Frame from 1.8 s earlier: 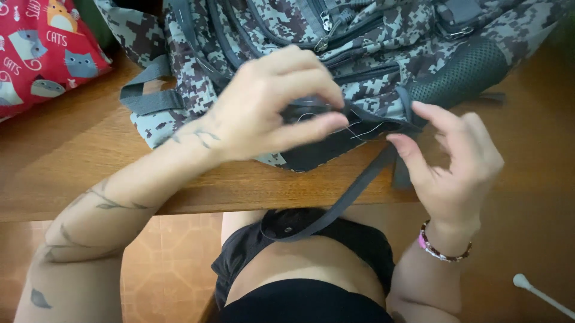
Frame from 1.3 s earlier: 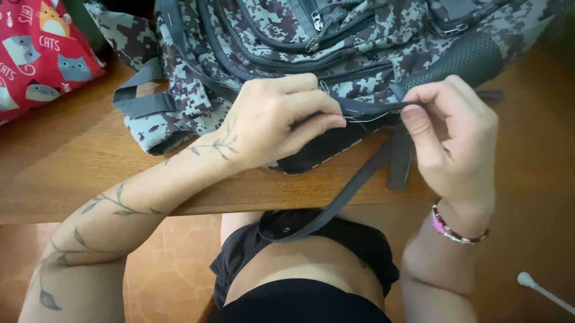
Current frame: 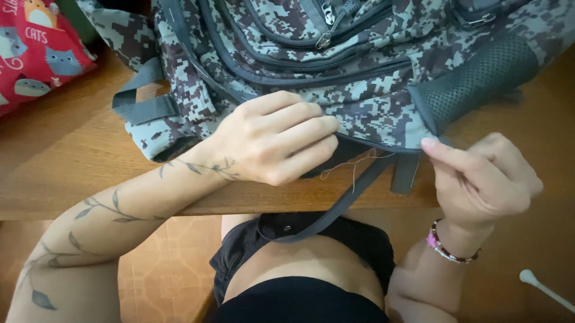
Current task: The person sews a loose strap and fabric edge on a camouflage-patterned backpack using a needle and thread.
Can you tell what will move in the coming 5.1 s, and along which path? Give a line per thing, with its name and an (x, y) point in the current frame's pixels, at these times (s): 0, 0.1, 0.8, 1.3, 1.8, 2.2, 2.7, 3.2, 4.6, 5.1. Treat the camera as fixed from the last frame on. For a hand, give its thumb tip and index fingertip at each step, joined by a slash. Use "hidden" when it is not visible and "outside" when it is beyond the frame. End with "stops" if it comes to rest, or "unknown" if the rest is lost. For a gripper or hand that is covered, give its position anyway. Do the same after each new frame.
camouflage backpack: (340, 52) (340, 51) (339, 50) (323, 55) (315, 55) (312, 56) (321, 57) (311, 61) outside outside
sewing needle with white thread: (367, 160) (366, 162) (364, 163) (339, 172) (349, 148) (346, 150) (349, 148) (355, 144) (359, 104) (360, 106)
left hand: (337, 135)/(327, 140) (333, 133)/(324, 139) (327, 134)/(324, 138) (323, 114)/(319, 114) (322, 123)/(335, 95) (341, 128)/(344, 109) (342, 125)/(348, 117) (340, 119)/(343, 116) (339, 94)/(333, 106) (338, 101)/(333, 105)
right hand: (434, 127)/(429, 141) (434, 131)/(430, 144) (427, 134)/(435, 139) (354, 133)/(382, 111) (373, 120)/(384, 120) (371, 124)/(381, 118) (361, 130)/(376, 122) (463, 120)/(436, 103) (374, 109)/(375, 107) (373, 110)/(375, 111)

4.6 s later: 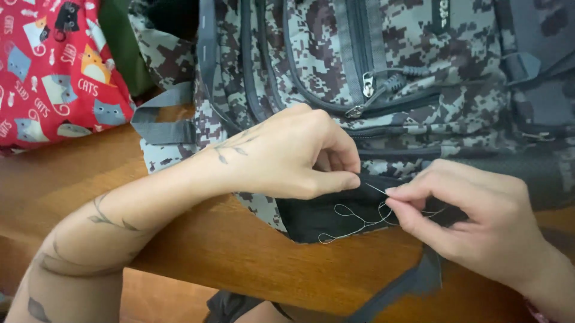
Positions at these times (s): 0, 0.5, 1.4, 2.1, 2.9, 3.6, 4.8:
camouflage backpack: (368, 90) (371, 96) (364, 93) (356, 101) (347, 109) (341, 111) (348, 111)
sewing needle with white thread: (377, 189) (378, 191) (376, 192) (369, 189) (372, 195) (367, 198) (311, 222)
left hand: (357, 182)/(349, 186) (355, 186)/(349, 185) (355, 183)/(345, 191) (338, 190)/(353, 177) (334, 186)/(341, 171) (335, 180)/(306, 165) (336, 197)/(299, 165)
right hand: (392, 201)/(393, 200) (391, 201)/(393, 203) (378, 199)/(387, 203) (375, 191)/(379, 186) (380, 188)/(380, 190) (371, 187)/(376, 182) (308, 210)/(321, 209)

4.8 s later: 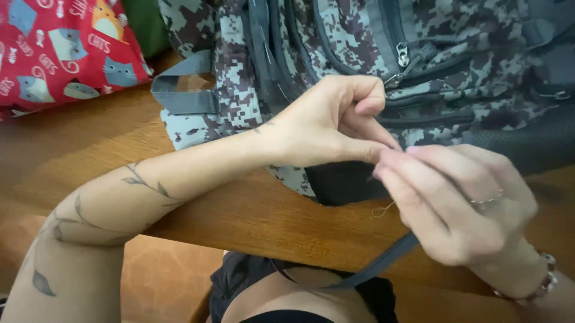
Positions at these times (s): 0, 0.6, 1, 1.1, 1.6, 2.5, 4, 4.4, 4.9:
camouflage backpack: (404, 65) (400, 66) (403, 63) (402, 63) (399, 61) (397, 67) (387, 74) stops
sewing needle with white thread: (374, 176) (403, 164) (385, 170) (385, 169) (391, 159) (370, 155) (400, 158) (389, 137) (390, 134)
left hand: (388, 154)/(354, 123) (391, 162)/(363, 145) (348, 146)/(349, 128) (348, 134)/(349, 119) (357, 83)/(349, 110) (351, 124)/(341, 123) (366, 124)/(366, 126) (366, 125)/(366, 125) (366, 125)/(362, 129)
right hand: (372, 164)/(382, 162) (395, 173)/(402, 139) (410, 155)/(417, 149) (412, 153)/(418, 149) (423, 144)/(429, 141) (389, 154)/(402, 134) (416, 157)/(413, 126) (400, 148)/(403, 136) (400, 145)/(400, 139)

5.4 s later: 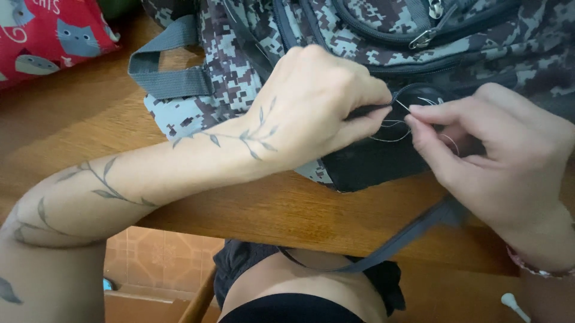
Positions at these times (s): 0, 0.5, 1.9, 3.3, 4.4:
camouflage backpack: (426, 38) (422, 5) (399, 14) (405, 24) (409, 12)
sewing needle with white thread: (403, 106) hidden (419, 125) (400, 125) (427, 155)
left hand: (387, 103)/(371, 111) (406, 115)/(383, 128) (378, 102)/(386, 100) (390, 105)/(400, 113) (380, 134)/(364, 140)
right hand: (415, 113)/(417, 112) (417, 143)/(442, 160) (430, 113)/(434, 103) (412, 116)/(422, 106) (445, 153)/(418, 139)

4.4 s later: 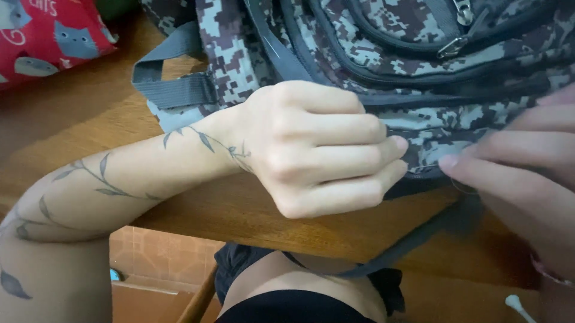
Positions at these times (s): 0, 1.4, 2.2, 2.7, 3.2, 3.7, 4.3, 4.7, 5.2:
camouflage backpack: (449, 45) (524, 34) outside outside outside (499, 17) (471, 20) (461, 21) (449, 19)
sewing needle with white thread: (462, 187) (462, 144) hidden hidden hidden (523, 162) (506, 150) (511, 143) (367, 185)
left hand: (406, 163)/(387, 166) (431, 142)/(440, 133) (399, 131)/(474, 148) (377, 188)/(323, 179) (430, 210)/(357, 193) (407, 151)/(396, 140) (393, 157)/(384, 139) (384, 154)/(389, 125) outside/(351, 302)
right hand: (473, 169)/(443, 154) (438, 170)/(441, 161) unknown

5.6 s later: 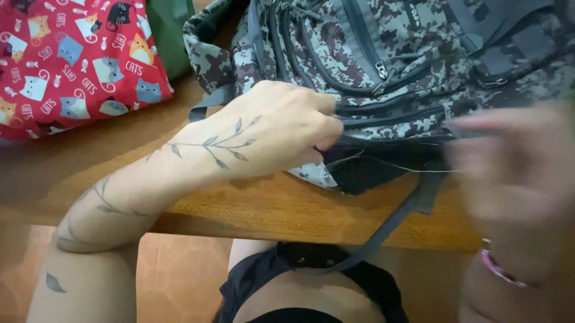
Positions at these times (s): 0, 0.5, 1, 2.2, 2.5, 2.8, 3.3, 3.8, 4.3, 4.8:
camouflage backpack: (382, 74) (383, 63) (381, 75) (385, 74) (382, 72) (380, 70) (379, 75) (375, 75) (371, 81) (370, 88)
sewing needle with white thread: (400, 167) (370, 155) (377, 127) (432, 127) (383, 113) (375, 117) (406, 143) (398, 148) (397, 153) (363, 137)
left hand: (317, 158)/(313, 146) (304, 94)/(298, 90) (305, 96)/(291, 85) (322, 39)/(314, 47) (311, 27)/(304, 31) (308, 21)/(303, 32) (301, 58)/(306, 61) (336, 114)/(335, 96) (332, 97)/(330, 80) (342, 83)/(346, 91)
right hand: (477, 129)/(491, 136) (363, 153)/(365, 139) (372, 114)/(376, 105) (397, 108)/(404, 110) (399, 114)/(411, 121) (390, 118)/(397, 124) (377, 132)/(383, 134) (372, 131)/(382, 131) (378, 135)/(380, 137) (386, 132)/(385, 124)

